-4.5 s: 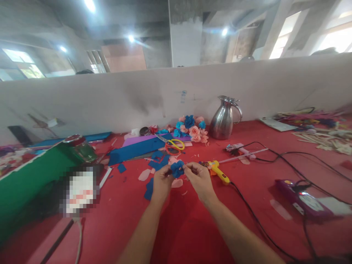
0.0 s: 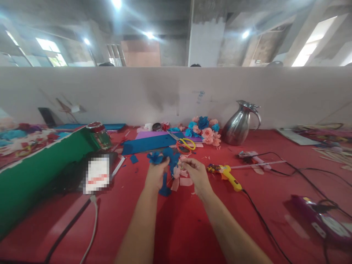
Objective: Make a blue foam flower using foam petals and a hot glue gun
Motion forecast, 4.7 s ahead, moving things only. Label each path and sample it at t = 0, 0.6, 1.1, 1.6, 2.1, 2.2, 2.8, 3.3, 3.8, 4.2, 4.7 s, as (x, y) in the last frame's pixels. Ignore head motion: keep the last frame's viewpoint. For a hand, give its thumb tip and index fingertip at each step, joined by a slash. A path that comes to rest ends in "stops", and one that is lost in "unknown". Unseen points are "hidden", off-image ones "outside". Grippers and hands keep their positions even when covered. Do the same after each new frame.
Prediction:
blue foam flower: (156, 158) (182, 168) (188, 173) (186, 172) (187, 171) (188, 171) (191, 174) stops
blue foam petal: hidden (196, 176) (197, 192) stops
yellow hot glue gun: (227, 173) (227, 173) (226, 174) (228, 171) (235, 185) (234, 188) (223, 191) (224, 189) (223, 197) stops
left hand: (169, 155)/(161, 160) (195, 176)/(188, 175) (196, 187)/(192, 181) (195, 188)/(190, 179) (196, 189)/(190, 180) (196, 189)/(191, 181) (194, 191)/(192, 185) stops
right hand: (183, 163)/(183, 162) (198, 177)/(196, 179) (229, 177)/(232, 180) (225, 177)/(228, 180) (230, 193)/(232, 198) (228, 193)/(231, 204) (218, 198)/(225, 206) (221, 194)/(231, 205) (225, 202)/(224, 202) (224, 201)/(225, 207) (221, 200)/(222, 204)

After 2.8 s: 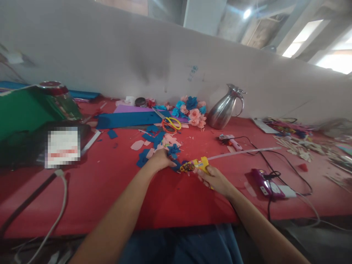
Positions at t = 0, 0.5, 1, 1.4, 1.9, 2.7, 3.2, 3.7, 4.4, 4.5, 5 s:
blue foam flower: (173, 151) (175, 152) (175, 152) (175, 152) (175, 151) (162, 140) (170, 146) (169, 137) (165, 136) (166, 137) (172, 140)
blue foam petal: (177, 167) (177, 167) (177, 167) (177, 167) (177, 167) (177, 167) (177, 167) (186, 136) (188, 137) (186, 137) (184, 136)
yellow hot glue gun: (201, 165) (203, 163) (201, 169) (203, 167) (201, 167) (207, 143) (225, 142) stops
left hand: (175, 166)/(173, 161) (175, 166)/(173, 162) (175, 166)/(172, 162) (175, 166)/(173, 162) (175, 166)/(173, 162) (171, 151)/(168, 149) (176, 156)/(175, 149) (172, 140)/(174, 140) (175, 142)/(175, 143) (175, 142)/(175, 144) (183, 146)/(180, 145)
right hand: (196, 170)/(201, 177) (199, 168)/(206, 176) (201, 175)/(200, 175) (201, 173)/(201, 178) (198, 173)/(198, 176) (203, 143)/(206, 151) (177, 154)/(178, 158) (191, 133)/(188, 132) (193, 135)/(192, 137) (191, 135)/(191, 137) (189, 136)/(188, 137)

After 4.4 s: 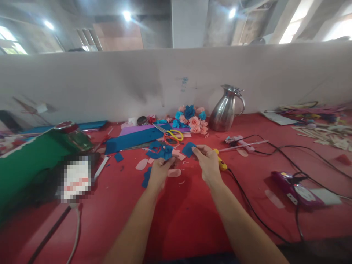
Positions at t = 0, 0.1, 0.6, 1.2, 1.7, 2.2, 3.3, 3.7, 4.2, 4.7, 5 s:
blue foam flower: (166, 153) (166, 153) (172, 155) (174, 155) (173, 156) (172, 154) (172, 153) (175, 154) (180, 150) (178, 151) (176, 152)
blue foam petal: (189, 150) (187, 150) (183, 149) (180, 151) hidden hidden hidden hidden hidden hidden hidden
left hand: (176, 157)/(178, 157) (177, 157)/(178, 158) (185, 160)/(182, 159) (185, 160)/(180, 162) (183, 160)/(176, 165) (181, 160)/(180, 160) (177, 160)/(177, 156) (176, 163)/(179, 158) (182, 161)/(184, 160) (173, 157)/(173, 157) (174, 158)/(171, 156)
right hand: (193, 147)/(193, 148) (191, 147)/(192, 149) (189, 149)/(189, 150) (185, 151)/(184, 153) (182, 154)/(181, 154) (182, 160)/(182, 152) (177, 158)/(177, 156) (178, 158)/(176, 158) (179, 155)/(178, 156) (176, 157)/(175, 155) (176, 159)/(176, 159)

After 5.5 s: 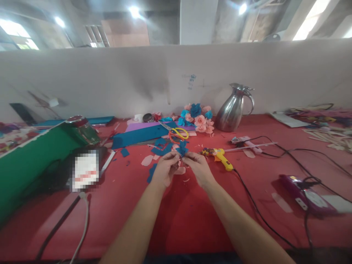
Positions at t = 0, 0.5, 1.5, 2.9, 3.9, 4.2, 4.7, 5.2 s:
right hand: (183, 158)/(180, 158) (183, 158)/(179, 157) (182, 160)/(176, 159) (185, 156)/(185, 159) (189, 152)/(190, 157) (190, 152)/(190, 156) (181, 158)/(180, 157) (183, 156)/(183, 155)

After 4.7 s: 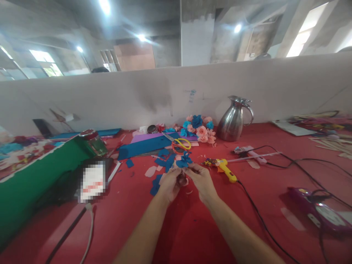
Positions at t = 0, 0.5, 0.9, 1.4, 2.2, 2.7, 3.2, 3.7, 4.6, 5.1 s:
blue foam flower: (184, 160) (187, 158) (185, 160) (180, 160) (184, 170) (178, 166) (178, 168) (174, 163) (180, 165) (179, 165)
left hand: (184, 167)/(182, 171) (186, 167)/(186, 165) (187, 168)/(185, 168) (185, 167)/(184, 165) (186, 171)/(188, 172) (183, 170)/(182, 172) (183, 169)/(181, 172) (179, 165)/(178, 168) (176, 168)/(181, 167) (174, 165)/(179, 165)
right hand: (184, 169)/(183, 167) (186, 167)/(186, 165) (187, 169)/(186, 171) (185, 169)/(181, 169) (189, 174)/(183, 170) (187, 171)/(182, 172) (187, 170)/(183, 175) (189, 169)/(183, 168) (190, 168)/(187, 165) (188, 166)/(185, 168)

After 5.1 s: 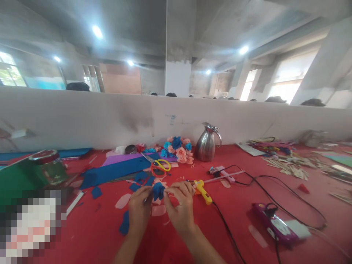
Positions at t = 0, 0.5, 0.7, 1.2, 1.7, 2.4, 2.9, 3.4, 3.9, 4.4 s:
blue foam flower: (158, 191) (193, 140) (189, 140) (180, 145) (184, 148) stops
left hand: (153, 191)/(158, 192) (152, 191)/(153, 177) (153, 199)/(159, 182) (154, 200)/(160, 183) (151, 190)/(153, 180) (120, 186)/(119, 186) (115, 197)/(119, 195) (113, 199)/(114, 200) (137, 201)/(140, 199) (113, 196)/(117, 194)
right hand: (167, 192)/(163, 194) (199, 140)/(198, 141) (194, 140)/(193, 141) (186, 144)/(185, 145) (191, 155)/(188, 150) (151, 211)/(144, 211) (135, 256)/(130, 263) (137, 247)/(133, 257) (153, 203)/(151, 199) (153, 208)/(149, 207)

